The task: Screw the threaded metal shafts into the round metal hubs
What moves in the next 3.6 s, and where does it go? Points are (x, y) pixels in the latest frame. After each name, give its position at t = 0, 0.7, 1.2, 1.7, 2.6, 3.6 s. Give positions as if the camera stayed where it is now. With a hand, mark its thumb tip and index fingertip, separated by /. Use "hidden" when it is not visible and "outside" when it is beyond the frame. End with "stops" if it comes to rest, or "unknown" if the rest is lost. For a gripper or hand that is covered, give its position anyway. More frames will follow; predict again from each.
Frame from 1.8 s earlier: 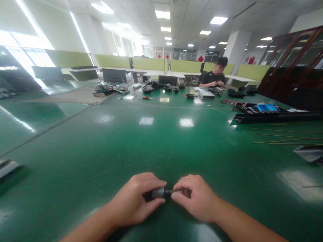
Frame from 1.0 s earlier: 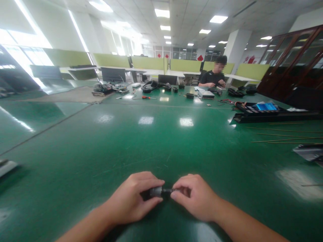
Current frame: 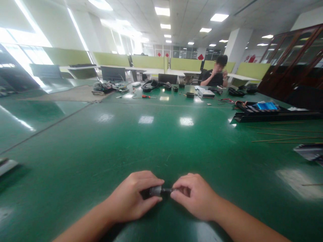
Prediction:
round metal hub with threaded shaft: (159, 191) (159, 190) (158, 190) (157, 189) (155, 187) (154, 186)
left hand: (160, 198)/(167, 187) (159, 197)/(166, 187) (159, 196)/(166, 186) (157, 196)/(165, 185) (156, 194)/(163, 183) (154, 195)/(161, 183)

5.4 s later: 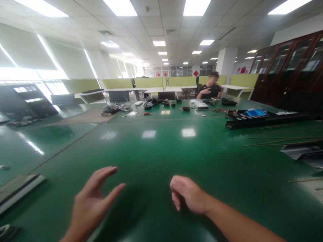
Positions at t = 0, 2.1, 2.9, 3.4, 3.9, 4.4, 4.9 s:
round metal hub with threaded shaft: hidden hidden hidden (161, 169) (165, 177) (168, 183) (170, 184)
right hand: (172, 180)/(173, 193) (167, 186)/(167, 202) (165, 192)/(167, 203) (174, 188)/(173, 178) (177, 190)/(174, 174) (178, 190)/(173, 179) (177, 190)/(174, 188)

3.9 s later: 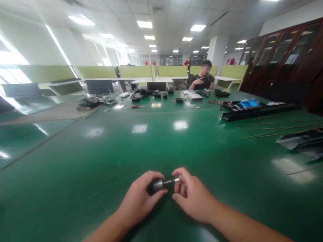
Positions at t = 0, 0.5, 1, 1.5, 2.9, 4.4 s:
round metal hub with threaded shaft: (161, 184) (166, 191) stops
left hand: (163, 190)/(163, 179) (170, 199)/(168, 187) (173, 202)/(172, 189) stops
right hand: (176, 198)/(172, 178) (177, 198)/(171, 185) (176, 198)/(173, 196) (175, 198)/(173, 198) (176, 198)/(176, 200) (176, 198)/(177, 199)

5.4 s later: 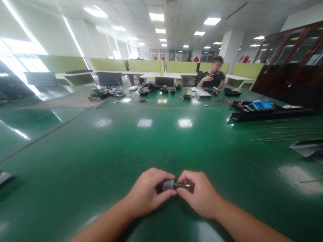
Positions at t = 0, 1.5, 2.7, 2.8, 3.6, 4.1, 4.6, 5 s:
left hand: (175, 192)/(175, 181) (172, 190)/(173, 179) (172, 191)/(173, 180) (172, 191)/(173, 181) (171, 189)/(172, 178) (171, 188)/(172, 178) (170, 187)/(171, 177) (170, 186)/(171, 176)

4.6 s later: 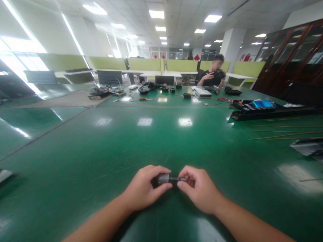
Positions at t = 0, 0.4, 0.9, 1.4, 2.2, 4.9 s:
left hand: (169, 185)/(171, 175) (169, 184)/(170, 174) (167, 182)/(169, 174) (166, 182)/(167, 174) (164, 181)/(166, 174) (111, 206)/(107, 187)
right hand: (180, 184)/(180, 185) (180, 183)/(180, 184) (180, 183)/(181, 184) (180, 184)/(181, 184) (180, 184)/(181, 185) (170, 190)/(176, 192)

